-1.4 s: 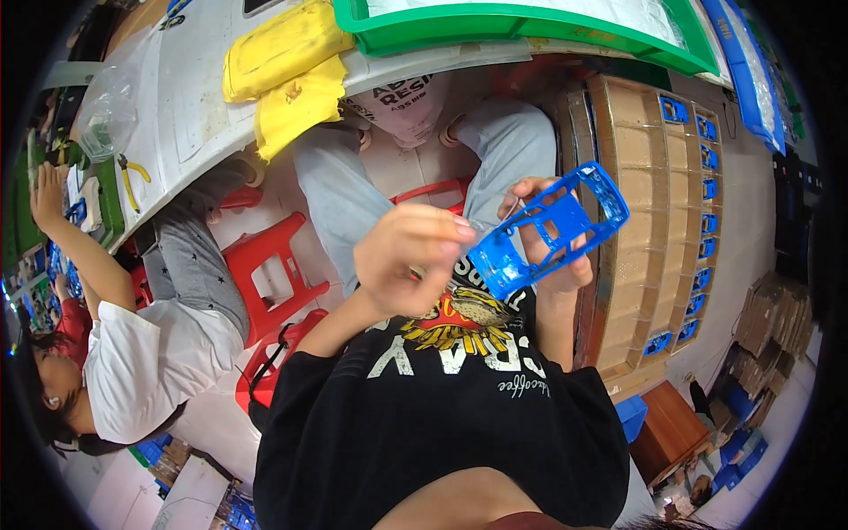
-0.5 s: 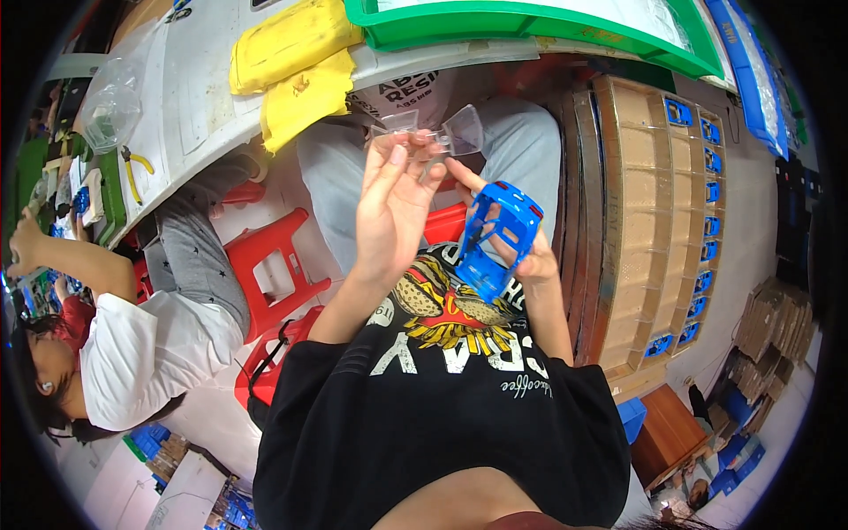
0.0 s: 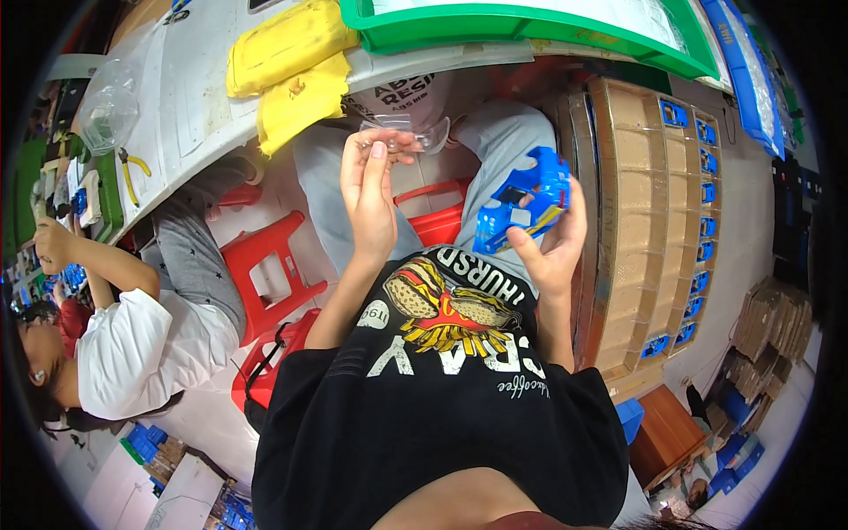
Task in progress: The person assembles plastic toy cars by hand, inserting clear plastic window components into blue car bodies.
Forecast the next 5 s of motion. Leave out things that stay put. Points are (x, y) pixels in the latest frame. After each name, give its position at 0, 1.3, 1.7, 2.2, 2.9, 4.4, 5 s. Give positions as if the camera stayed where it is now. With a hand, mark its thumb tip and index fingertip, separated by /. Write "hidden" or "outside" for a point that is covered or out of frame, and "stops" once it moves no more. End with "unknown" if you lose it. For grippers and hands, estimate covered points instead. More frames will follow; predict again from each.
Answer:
blue toy car body: (525, 201) (526, 200) (478, 188) (498, 191) (505, 190) (477, 196) (482, 189)
clear plastic car window insert: (404, 138) (523, 197) (478, 195) (501, 193) (506, 207) (479, 196) (484, 187)
left hand: (381, 144)/(391, 133) (527, 271)/(536, 233) (479, 163)/(476, 139) (494, 254)/(503, 196) (482, 248)/(501, 231) (472, 180)/(467, 169) (479, 173)/(472, 159)
right hand: (504, 232)/(544, 167) (533, 246)/(568, 228) (520, 234)/(513, 157) (534, 182)/(510, 173) (541, 183)/(518, 165) (486, 186)/(483, 178) (494, 176)/(495, 172)

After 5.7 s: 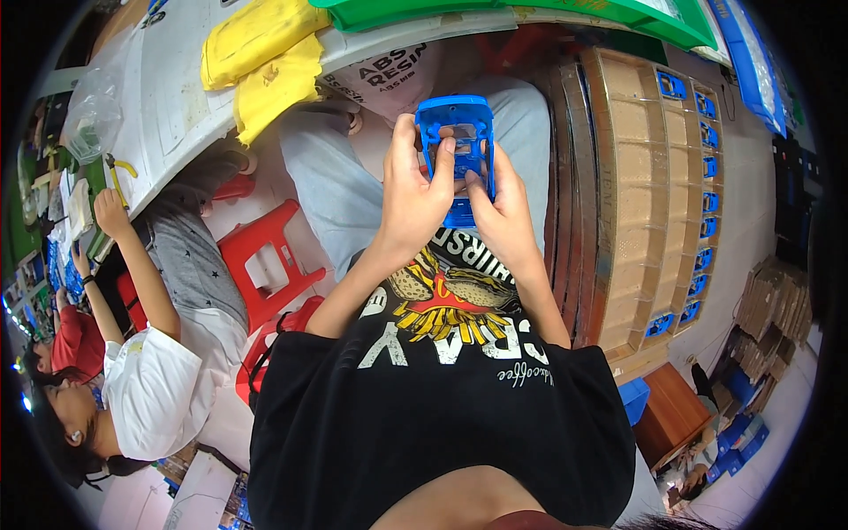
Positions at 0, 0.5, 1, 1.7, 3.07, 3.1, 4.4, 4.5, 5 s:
blue toy car body: (456, 159) (417, 161) (151, 110) (149, 79) hidden hidden hidden hidden hidden
blue toy car body: (672, 86) (672, 86) (672, 86) (672, 86) (630, 212) (622, 213) (566, 168) (558, 171) (477, 148)
clear plastic car window insert: hidden hidden hidden hidden hidden hidden (567, 164) (564, 170) (487, 157)
left hand: (454, 139)/(439, 124) (459, 178)/(398, 133) (151, 90)/(129, 101) outside outside outside (565, 264)/(569, 209) (579, 267)/(573, 182) (475, 129)/(472, 98)
right hand: (471, 176)/(464, 152) (430, 188)/(441, 151) (444, 187)/(441, 166) (656, 115)/(657, 109) (649, 214)/(613, 172) (641, 216)/(607, 174) (573, 204)/(611, 204) (564, 211)/(609, 215) (473, 230)/(535, 135)

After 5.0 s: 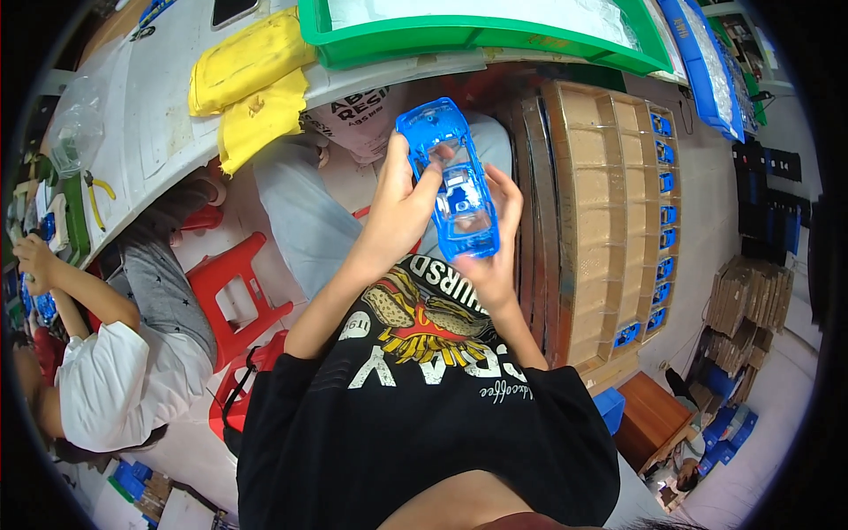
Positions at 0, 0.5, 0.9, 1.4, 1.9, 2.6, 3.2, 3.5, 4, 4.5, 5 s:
clear plastic car window insert: (456, 188) (451, 186) (460, 188) (457, 192) (450, 189) (459, 176) (444, 176) (442, 176) (446, 174) (456, 168) (455, 168)
left hand: (445, 163)/(443, 135) (450, 163)/(446, 151) (461, 169)/(456, 159) (455, 169)/(459, 156) (447, 167)/(449, 155) (455, 169)/(442, 167) (440, 161)/(429, 162) (437, 163)/(424, 163) (455, 190)/(457, 172) (456, 195)/(460, 173) (454, 201)/(460, 169)
right hand: (446, 255)/(499, 167) (455, 199)/(464, 171) (468, 177)/(471, 164) (465, 174)/(465, 161) (459, 178)/(458, 171) (471, 171)/(471, 169) (456, 199)/(450, 175) (451, 195)/(445, 174) (460, 193)/(450, 172) (463, 193)/(454, 178) (462, 194)/(453, 184)

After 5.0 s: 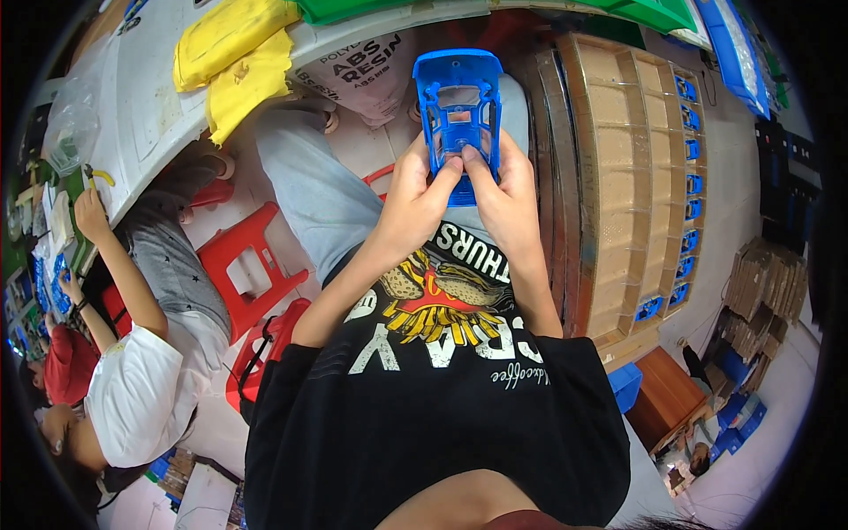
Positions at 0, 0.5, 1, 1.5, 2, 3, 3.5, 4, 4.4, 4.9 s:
blue toy car body: (458, 125) (447, 133) (453, 126) (425, 171) (425, 182) (434, 183) (444, 195) (438, 193) (437, 181) (444, 178)
clear plastic car window insert: (460, 119) (450, 128) (445, 146) (439, 168) (446, 185) (461, 206) (477, 222) (469, 217) (462, 203) (466, 200)
left hand: (460, 155)/(466, 121) (457, 144)/(463, 134) (476, 175)/(445, 132) (477, 215)/(471, 163) (473, 243)/(467, 198) (426, 246)/(442, 167) (409, 267)/(411, 170) (380, 230)/(423, 157) (409, 288)/(408, 154) (438, 227)/(431, 144)
right hand: (469, 148)/(459, 137) (462, 151)/(455, 139) (472, 153)/(478, 119) (461, 256)/(443, 163) (442, 256)/(469, 149) (432, 253)/(500, 170) (441, 271)/(517, 178) (437, 261)/(511, 177) (442, 235)/(507, 169) (446, 215)/(513, 177)

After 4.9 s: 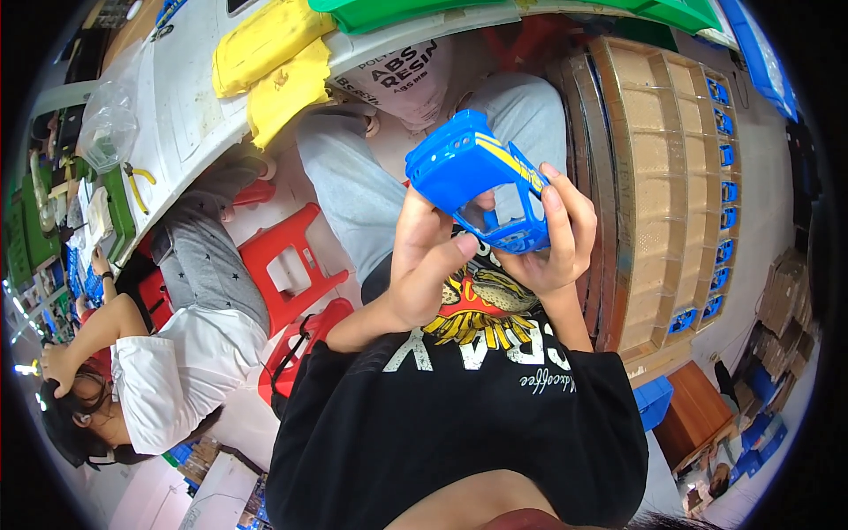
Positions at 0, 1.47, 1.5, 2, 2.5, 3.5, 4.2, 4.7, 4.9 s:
blue toy car body: (480, 184) (152, 126) (152, 126) (152, 126) (152, 126) (152, 126) hidden hidden hidden
blue toy car body: (684, 321) (684, 321) (684, 321) (686, 318) (702, 335) (660, 214) (475, 164) (473, 159) (487, 164)
clear plastic car window insert: hidden hidden hidden hidden hidden (541, 145) (382, 149) (456, 185) (463, 185)
left hand: (471, 232)/(464, 151) (174, 62)/(151, 72) (182, 35)/(154, 35) outside outside (543, 163)/(545, 134) (377, 192)/(382, 181) (428, 227)/(432, 229) (434, 226)/(433, 225)
right hand: (480, 220)/(543, 184) (672, 316)/(684, 325) (669, 319)/(682, 327) (676, 310)/(683, 320) (695, 319)/(699, 338) (679, 235)/(610, 124) (522, 138)/(463, 126) (522, 150)/(472, 129) (536, 168)/(490, 121)

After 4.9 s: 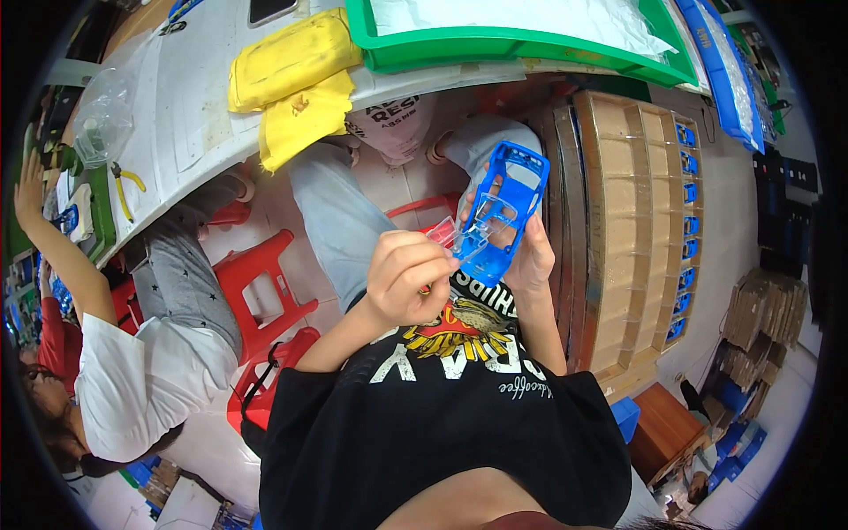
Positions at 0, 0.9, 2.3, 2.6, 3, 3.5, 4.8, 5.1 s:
blue toy car body: (502, 212) (533, 215) (461, 184) (460, 190) (457, 194) (467, 205) (461, 196) (433, 185)
clear plastic car window insert: (474, 228) (537, 267) (466, 188) (464, 194) (463, 197) (468, 203) (463, 196) hidden
left hand: (444, 262)/(449, 261) (498, 309)/(518, 299) (457, 185)/(453, 147) (456, 179)/(442, 160) (452, 172)/(443, 163) (459, 191)/(450, 180) (459, 178)/(447, 168) (463, 206)/(413, 163)
right hand: (535, 215)/(492, 170) (500, 253)/(572, 250) (496, 230)/(503, 173) (492, 187)/(474, 174) (491, 190)/(478, 178) (473, 192)/(465, 183) (470, 212)/(464, 190) (442, 220)/(450, 196)

